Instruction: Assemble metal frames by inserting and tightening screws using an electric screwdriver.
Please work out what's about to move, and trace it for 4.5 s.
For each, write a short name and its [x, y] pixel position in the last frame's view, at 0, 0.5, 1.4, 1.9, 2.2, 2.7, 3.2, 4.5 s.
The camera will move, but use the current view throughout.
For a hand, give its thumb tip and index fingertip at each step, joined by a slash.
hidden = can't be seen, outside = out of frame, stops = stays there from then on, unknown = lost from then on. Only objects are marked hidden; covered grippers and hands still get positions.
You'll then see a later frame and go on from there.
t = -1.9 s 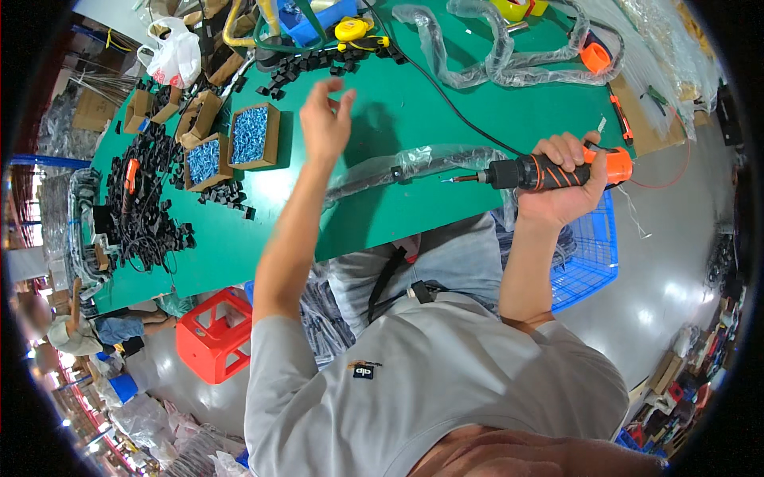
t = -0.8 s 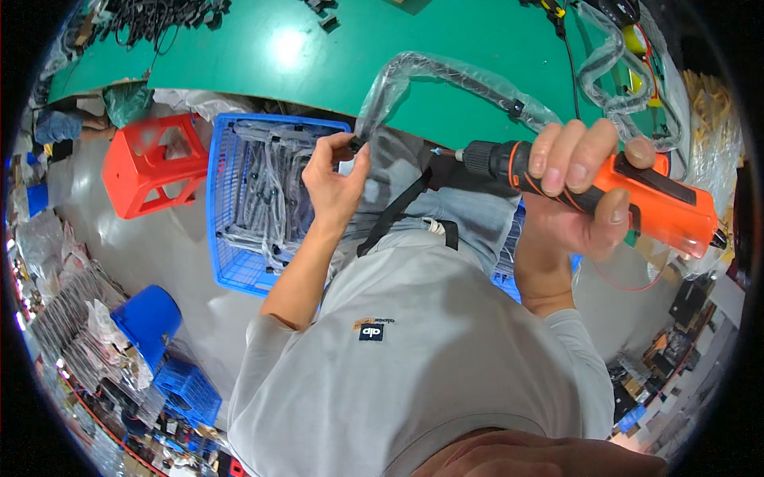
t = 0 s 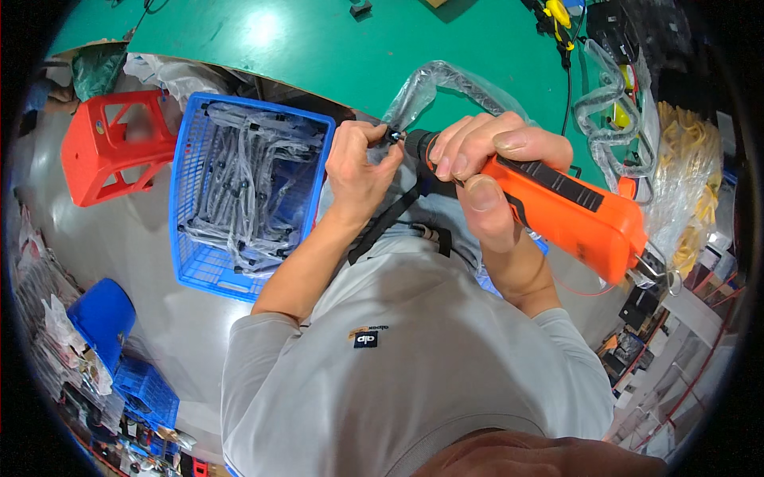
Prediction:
orange electric screwdriver: [531, 197] [464, 229] [420, 266] [663, 300] [616, 233] [610, 206] [619, 196] [615, 170]
plastic-wrapped U-shaped metal frame: [477, 92] [492, 101] [491, 115] [477, 106] [512, 127] [485, 144] [317, 95] [226, 251]
small black plastic end clip: [392, 136] hidden hidden [347, 123] [308, 147] [227, 208] [150, 285] [182, 231]
left hand: [394, 143]/[379, 135] [395, 150]/[382, 138] [361, 172]/[368, 161] [369, 122]/[345, 126] [440, 111]/[448, 89] [492, 159]/[512, 150] [230, 151]/[234, 118] [206, 213]/[202, 204]
right hand: [458, 183]/[504, 143] [394, 199]/[420, 166] [392, 263]/[384, 249] [656, 263]/[674, 259] [605, 215]/[617, 211] [594, 189]/[603, 187] [601, 182]/[611, 176] [598, 163]/[608, 158]

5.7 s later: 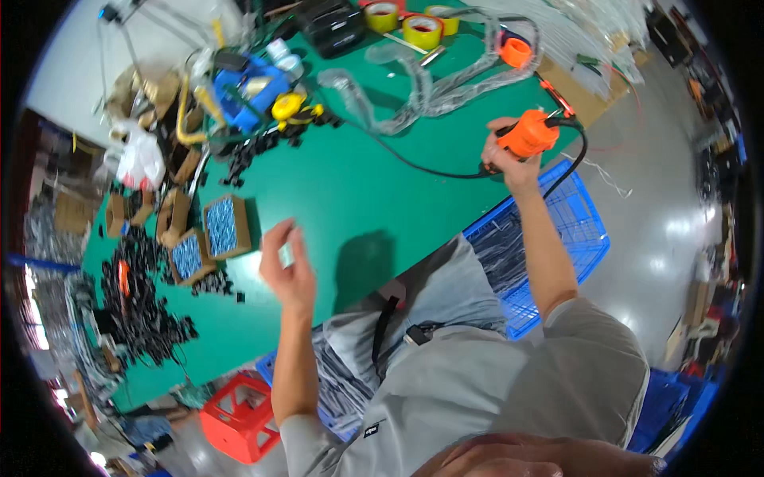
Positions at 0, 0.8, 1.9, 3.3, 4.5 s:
orange electric screwdriver: [523, 138] [539, 189] [540, 90] [449, 134] [471, 131]
plastic-wrapped U-shaped metal frame: [462, 76] [442, 15] [414, 180] [365, 223] [359, 226]
left hand: [290, 243]/[285, 230] [235, 8]/[252, 18] [502, 234]/[475, 225] [317, 259]/[315, 243] [251, 195]/[243, 197]
right hand: [494, 149]/[498, 127] [503, 175]/[511, 161] [508, 100]/[512, 80] [410, 149]/[413, 130] [439, 136]/[438, 112]

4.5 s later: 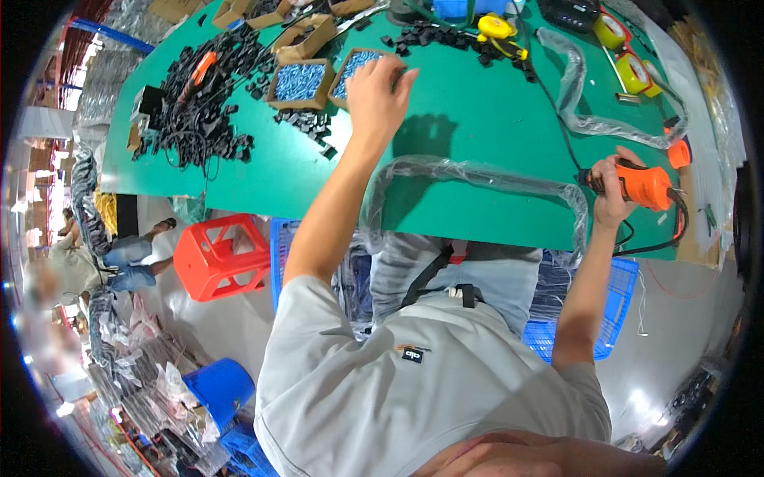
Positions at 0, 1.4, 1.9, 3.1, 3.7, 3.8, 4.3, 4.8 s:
orange electric screwdriver: [630, 185] [629, 182] [627, 186] [608, 156] [652, 243] [653, 246] [651, 257] [647, 260]
small black plastic clip: [395, 76] [463, 178] [484, 175] [497, 178] stops
left hand: [411, 75]/[401, 71] [465, 184]/[462, 161] [484, 181]/[486, 164] [353, 75]/[349, 72] [475, 177]/[477, 168] [484, 186]/[486, 176] [485, 183]/[492, 171] [477, 192]/[485, 182]
right hand: [607, 166]/[619, 148] [599, 162]/[612, 146] [596, 166]/[609, 152] [582, 152]/[594, 139] [647, 237]/[652, 200] [647, 243]/[653, 205] [644, 259]/[653, 227] [633, 267]/[645, 231]

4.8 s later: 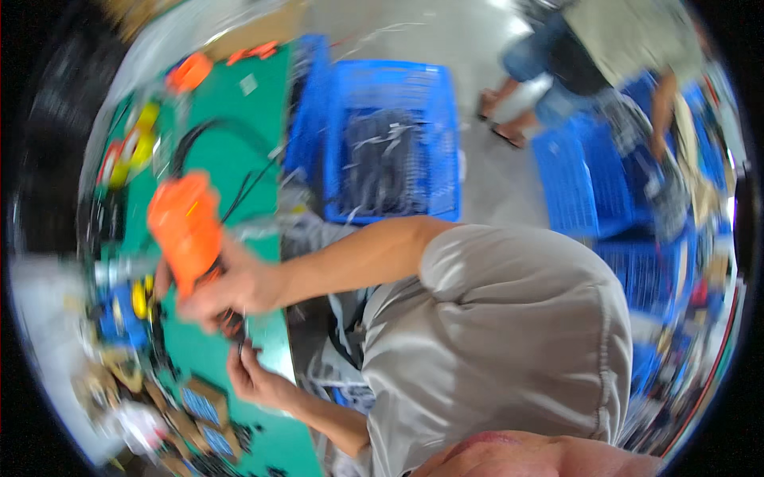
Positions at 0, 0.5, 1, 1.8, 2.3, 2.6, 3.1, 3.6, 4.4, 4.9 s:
orange electric screwdriver: [195, 248] [232, 309] [174, 304] [189, 328] [184, 318] [191, 319] [171, 320] [231, 274] [237, 279] [236, 277]
left hand: [243, 350]/[236, 340] [298, 332]/[289, 330] [242, 306]/[220, 316] [251, 306]/[235, 310] [251, 302]/[238, 307] [249, 304]/[237, 310] [251, 302]/[232, 308] [207, 382]/[206, 382] [205, 377]/[201, 380] [204, 385]/[202, 384]
right hand: [187, 316]/[167, 286] [235, 313]/[204, 302] [186, 336]/[169, 328] [207, 355]/[190, 354] [214, 346]/[198, 349] [221, 347]/[205, 350] [194, 341]/[169, 340] [239, 301]/[216, 290] stops

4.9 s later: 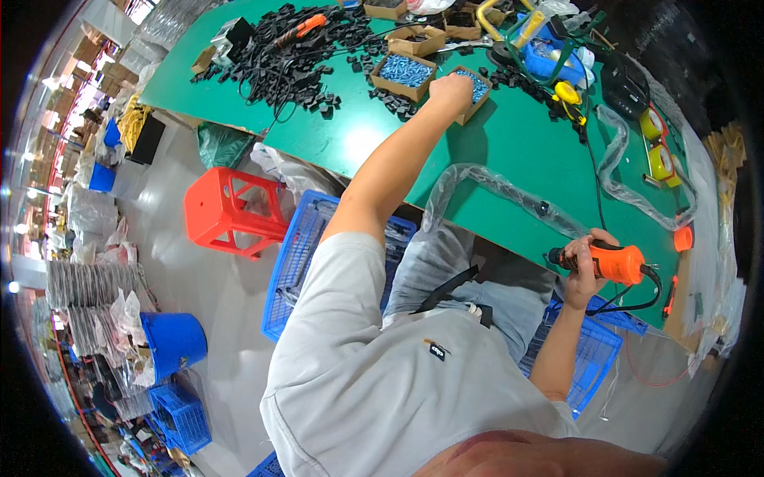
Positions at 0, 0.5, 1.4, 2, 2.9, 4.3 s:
orange electric screwdriver: [603, 262] [603, 264] [621, 279] [613, 268] [654, 332] [641, 347]
left hand: [460, 97]/[457, 93] [460, 84]/[460, 83] [526, 210]/[528, 228] [418, 144]/[423, 125] [489, 76]/[485, 69] [574, 297]/[586, 298]
right hand: [582, 248]/[593, 230] [579, 251]/[593, 234] [623, 290]/[642, 258] [646, 266]/[646, 246] [663, 339]/[679, 317] [627, 316]/[642, 311]

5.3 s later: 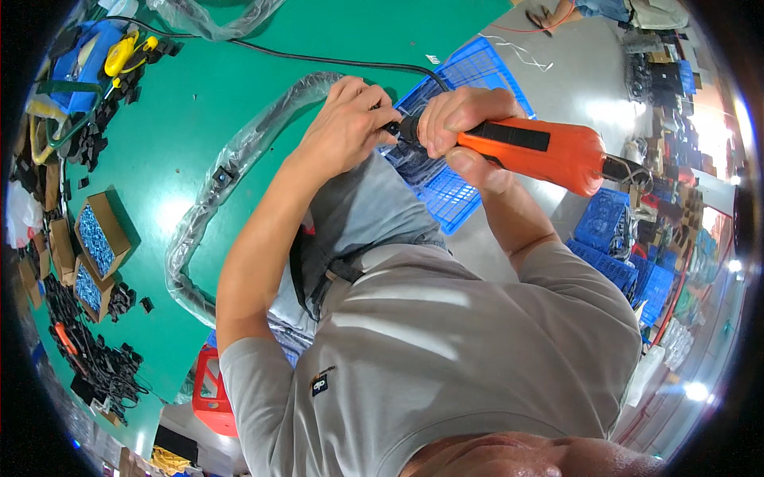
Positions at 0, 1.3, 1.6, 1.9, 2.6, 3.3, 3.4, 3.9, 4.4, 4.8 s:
orange electric screwdriver: [507, 145] [504, 139] [503, 132] [492, 131] [489, 179] [377, 154] [384, 151] [367, 143] [406, 315] [381, 370]
left hand: [387, 141]/[394, 117] [385, 143]/[390, 119] [387, 141]/[394, 116] [383, 142]/[390, 116] [317, 148]/[303, 112] [68, 193]/[68, 192] [78, 206]/[77, 209] [109, 228]/[103, 223] [214, 263]/[201, 262] [262, 276]/[244, 271]
right hand: [443, 154]/[456, 123] [439, 155]/[442, 124] [438, 152]/[438, 124] [432, 157]/[431, 124] [456, 185]/[475, 132] [314, 180]/[308, 149] [319, 173]/[318, 141] [314, 165]/[309, 133] [516, 327]/[508, 290] [496, 380]/[455, 401]

